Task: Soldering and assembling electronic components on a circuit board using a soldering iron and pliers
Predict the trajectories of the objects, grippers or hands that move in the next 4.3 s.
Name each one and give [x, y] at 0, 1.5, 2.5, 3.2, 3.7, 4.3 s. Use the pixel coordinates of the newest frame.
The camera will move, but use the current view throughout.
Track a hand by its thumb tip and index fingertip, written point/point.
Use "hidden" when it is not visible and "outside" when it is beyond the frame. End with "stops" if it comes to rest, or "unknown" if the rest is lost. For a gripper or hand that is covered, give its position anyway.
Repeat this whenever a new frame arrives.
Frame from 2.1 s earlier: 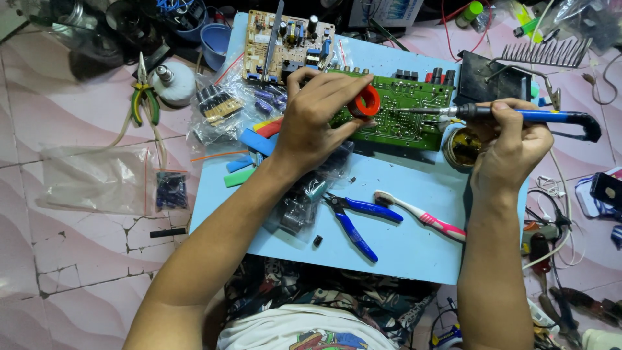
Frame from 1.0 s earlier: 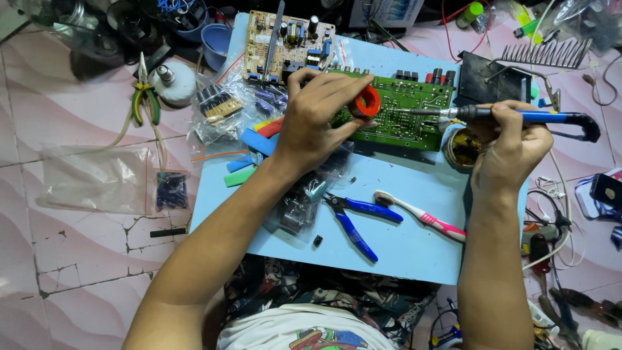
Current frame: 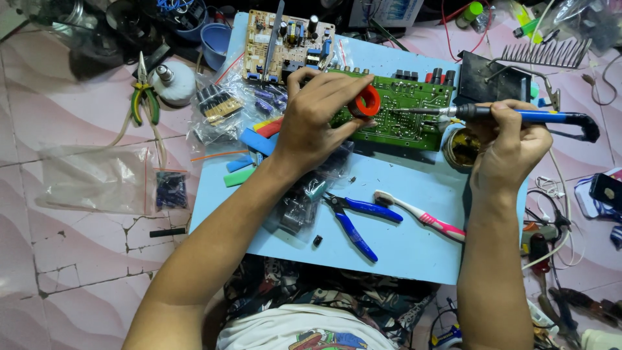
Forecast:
red spool of solder wire: [365, 102] [366, 102] [366, 103] [366, 102] [329, 59] [333, 64]
blue soldering iron: [480, 114] [479, 114] [481, 114] [483, 112] [493, 104] [495, 97]
left hand: [372, 123]/[368, 77] [372, 124]/[368, 76] [372, 123]/[368, 77] [372, 124]/[369, 76] [346, 76]/[312, 20] [347, 82]/[328, 36]
right hand: [498, 106]/[497, 110] [495, 107]/[496, 110] [500, 106]/[497, 110] [503, 103]/[500, 108] [534, 92]/[508, 105] [505, 96]/[511, 93]

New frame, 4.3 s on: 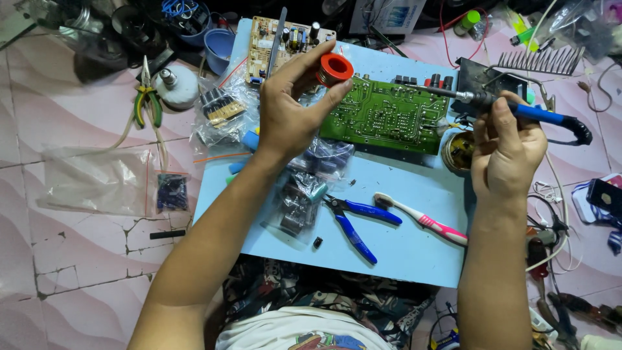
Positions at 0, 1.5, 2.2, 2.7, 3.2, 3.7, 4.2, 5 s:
red spool of solder wire: [334, 69] [365, 109] stops
blue soldering iron: [491, 102] [473, 117] stops
left hand: [347, 86]/[330, 42] [371, 126]/[364, 94] stops
right hand: [501, 101]/[507, 98] [471, 106]/[477, 111] [470, 105]/[474, 114] [470, 104]/[474, 114] stops

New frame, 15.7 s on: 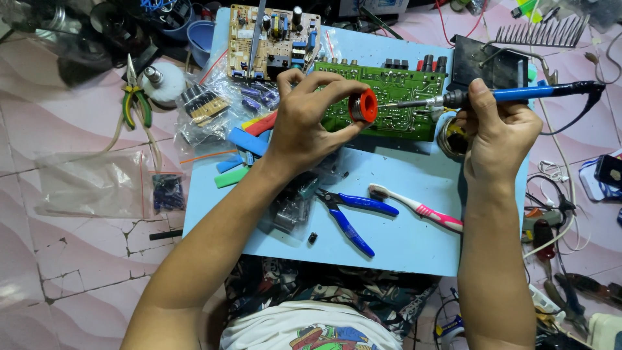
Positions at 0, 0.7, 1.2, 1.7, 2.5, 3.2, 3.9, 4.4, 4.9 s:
red spool of solder wire: [363, 106] [351, 89] stops
left hand: [362, 124]/[362, 86] [356, 107]/[345, 69] stops
right hand: [476, 80]/[477, 106] [476, 81]/[479, 94] [472, 83]/[475, 91] [484, 84]/[487, 92] [477, 83]/[479, 91] stops

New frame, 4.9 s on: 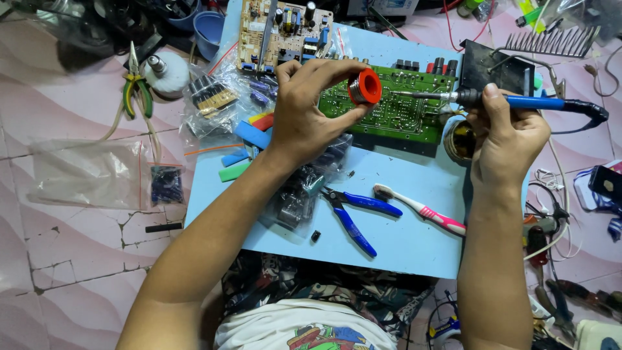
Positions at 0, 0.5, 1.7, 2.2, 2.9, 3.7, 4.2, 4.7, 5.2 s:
red spool of solder wire: [364, 87] [363, 84] [346, 67] [348, 67] [350, 69] [349, 70] [349, 70] [351, 71] [336, 61]
blue soldering iron: [482, 99] [508, 96] [507, 97] [507, 98] [507, 98] [506, 101] [508, 100] [512, 95] [478, 93]
left hand: [370, 106]/[360, 67] [371, 104]/[358, 64] [357, 85]/[335, 48] [360, 86]/[338, 49] [361, 86]/[342, 51] [361, 88]/[340, 51] [361, 88]/[340, 52] [361, 92]/[344, 53] [344, 81]/[331, 39]
right hand: [491, 86]/[491, 96] [521, 85]/[518, 100] [516, 87]/[517, 95] [516, 88]/[518, 96] [513, 91]/[517, 95] [513, 96]/[519, 96] [514, 95]/[520, 96] [523, 89]/[525, 94] [481, 94]/[490, 87]

